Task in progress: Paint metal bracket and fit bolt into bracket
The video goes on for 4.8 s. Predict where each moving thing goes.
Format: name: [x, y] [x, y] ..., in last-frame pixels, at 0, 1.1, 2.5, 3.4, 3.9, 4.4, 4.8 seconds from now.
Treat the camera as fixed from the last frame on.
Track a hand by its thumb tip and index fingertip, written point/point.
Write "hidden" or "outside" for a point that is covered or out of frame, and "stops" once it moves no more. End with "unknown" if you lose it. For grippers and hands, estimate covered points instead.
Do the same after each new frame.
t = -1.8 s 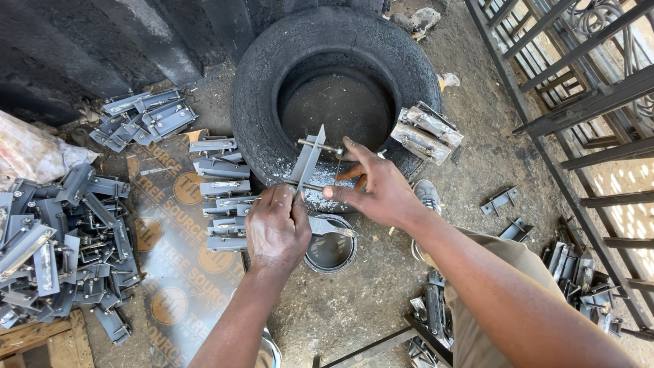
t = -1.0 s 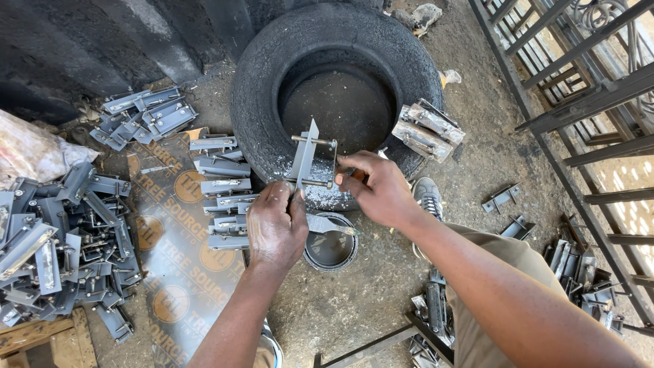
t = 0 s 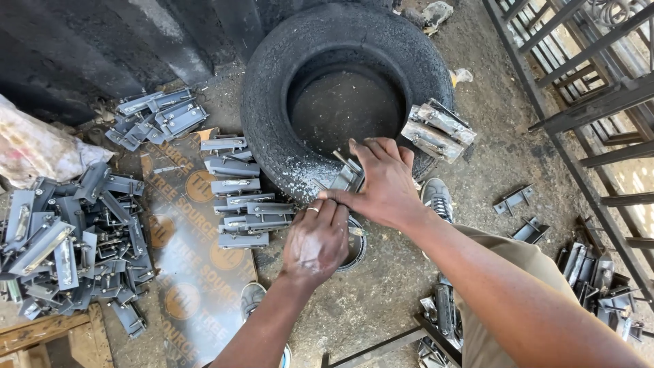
gray painted angle bracket: [344, 182] [338, 211] [270, 200] [256, 203] [238, 201] [238, 197] [244, 193]
green-handled paintbrush: [355, 229] hidden [349, 227] [348, 241] [357, 207] [333, 198] [333, 195]
left hand: [342, 219]/[341, 220] [360, 231]/[313, 166] [297, 203]/[241, 177] [289, 196]/[214, 189] [267, 191]/[205, 180] [274, 188]/[202, 188] [280, 185]/[209, 184]
right hand: [324, 193]/[352, 146] [336, 243]/[328, 136] [345, 236]/[350, 227] [347, 241]/[350, 237] [366, 200]/[367, 203] [341, 193]/[351, 190] [345, 197]/[349, 190]

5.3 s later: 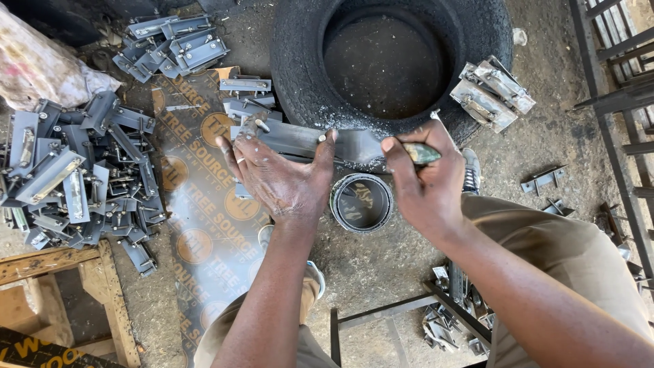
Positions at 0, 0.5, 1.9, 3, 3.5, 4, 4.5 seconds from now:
gray painted angle bracket: [289, 140] [291, 142] [304, 163] [314, 170] [315, 167] [293, 145] [296, 146]
green-handled paintbrush: [388, 150] [396, 145] [404, 140] [396, 153] [412, 108] [388, 152] [375, 188]
left hand: [336, 139]/[251, 123] [328, 143]/[252, 127] [290, 132]/[268, 159] [299, 141]/[301, 137] [292, 137]/[295, 141] [320, 121]/[240, 122] [311, 122]/[248, 132]
right hand: [395, 145]/[402, 149] [408, 140]/[417, 142] [414, 149]/[416, 143] [403, 175]/[403, 160] [419, 134]/[428, 123] [407, 153]/[396, 146] [387, 192]/[398, 200]

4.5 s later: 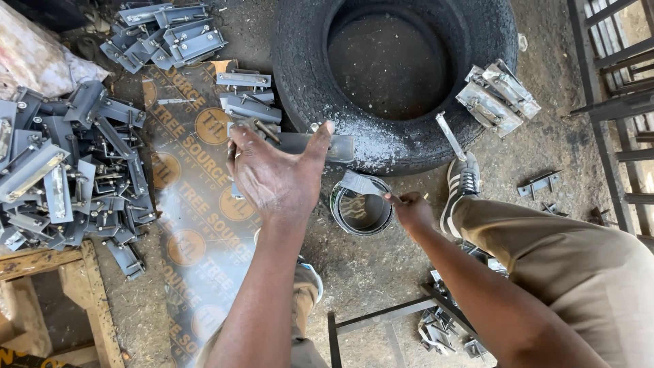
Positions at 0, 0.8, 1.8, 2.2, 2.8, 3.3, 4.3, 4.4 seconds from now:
flat metal strip with bolt: [451, 137] [374, 152] [314, 183] [307, 184] [302, 175] [304, 168] [301, 173] [295, 178]
green-handled paintbrush: [374, 189] [351, 188] stops
left hand: [322, 122]/[253, 130] [294, 118]/[285, 151] [279, 116]/[272, 156] [277, 117]/[273, 155] [277, 113]/[279, 151] [276, 112]/[277, 149] [292, 113]/[281, 151] [297, 114]/[288, 150]
right hand: [386, 194]/[397, 202] [382, 170]/[374, 167] [332, 183]/[330, 181] [327, 183]/[326, 180] [326, 178]/[326, 175] [329, 176]/[328, 170] [316, 171]/[330, 162] [311, 172]/[339, 136]

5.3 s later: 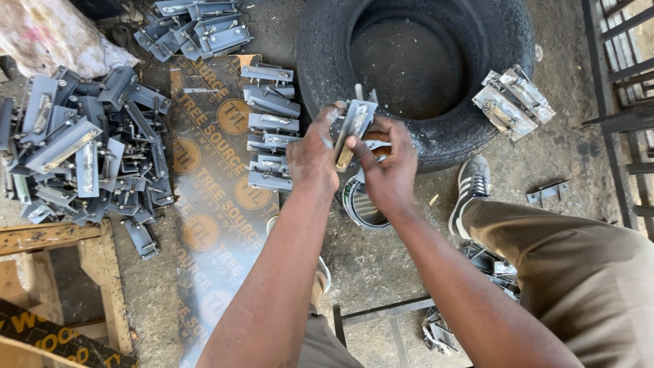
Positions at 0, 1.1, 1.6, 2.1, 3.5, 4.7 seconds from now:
gray painted angle bracket: [355, 131] [300, 169] [296, 180] [298, 187] stops
flat metal strip with bolt: [350, 141] [305, 170] hidden hidden hidden hidden
rusty angle bracket: [527, 94] [527, 94] [527, 94] [527, 94] [527, 85] [551, 152]
left hand: [345, 104]/[339, 127] [428, 114]/[417, 123] [434, 137]/[420, 124] [429, 125]/[413, 135] [462, 146]/[446, 140] [460, 221]/[452, 215]
right hand: [351, 139]/[371, 119] [305, 179]/[312, 164] [298, 195]/[308, 174] [311, 200]/[318, 182] [521, 99]/[533, 69] [588, 129]/[547, 130]

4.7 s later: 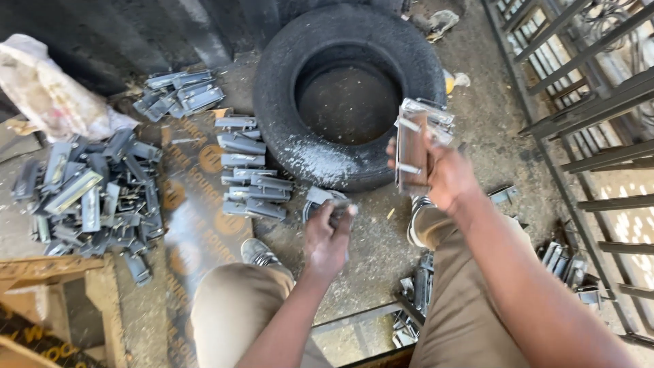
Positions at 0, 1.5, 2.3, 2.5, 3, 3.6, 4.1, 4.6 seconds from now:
rusty angle bracket: [412, 153] [344, 160] [387, 132] [362, 132] [353, 127] [296, 138] [254, 145] [220, 146]
pale metal strip with bolt: [400, 153] [318, 180] [279, 149] [289, 135] [302, 140] [298, 138] stops
dark metal strip with bolt: [421, 153] [355, 179] hidden hidden hidden [360, 146] [341, 151] [323, 156]
left hand: [353, 214]/[351, 212] [326, 174]/[333, 179] [288, 165]/[286, 170] [288, 154]/[284, 155] [301, 150]/[295, 146] [294, 152]/[299, 150] [287, 146]/[285, 160] [257, 140]/[262, 155]
right hand: [426, 133]/[405, 138] [338, 164]/[338, 168] [388, 133]/[387, 132] [362, 145]/[363, 142] [361, 145]/[362, 145] [353, 129]/[366, 121] [332, 142]/[340, 134] [322, 161]/[336, 153]

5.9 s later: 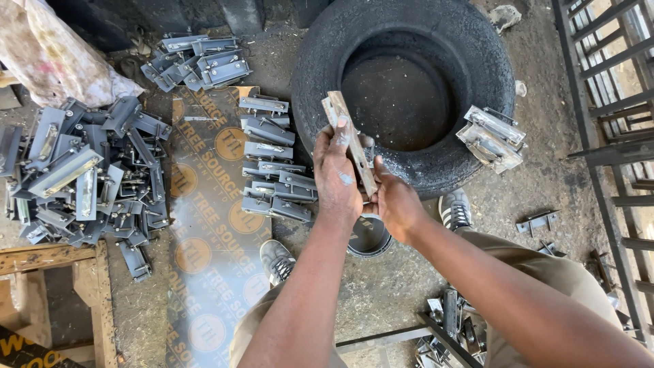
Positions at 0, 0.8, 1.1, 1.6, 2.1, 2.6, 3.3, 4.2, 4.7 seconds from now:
green-handled paintbrush: [376, 213] [376, 213] [376, 213] [376, 214] [377, 213] [379, 225] [387, 224] [462, 151] [496, 147]
rusty angle bracket: [350, 145] [412, 153] [403, 154] [342, 167] [342, 162] [336, 167] [340, 162] [377, 145] [378, 143]
left hand: [345, 120]/[352, 125] [368, 151]/[376, 164] [362, 147]/[372, 162] [347, 163]/[347, 178] [326, 154]/[336, 169] [323, 155]/[331, 172] [326, 157]/[335, 172] [343, 148]/[353, 163] [338, 150]/[347, 160]
right hand: [381, 162]/[354, 180] [456, 147]/[443, 130] [447, 151]/[434, 136] [384, 227]/[397, 215] [387, 221]/[389, 219] [382, 225]/[381, 228] [399, 221]/[396, 218] [491, 140]/[482, 146] [519, 145]/[512, 145]

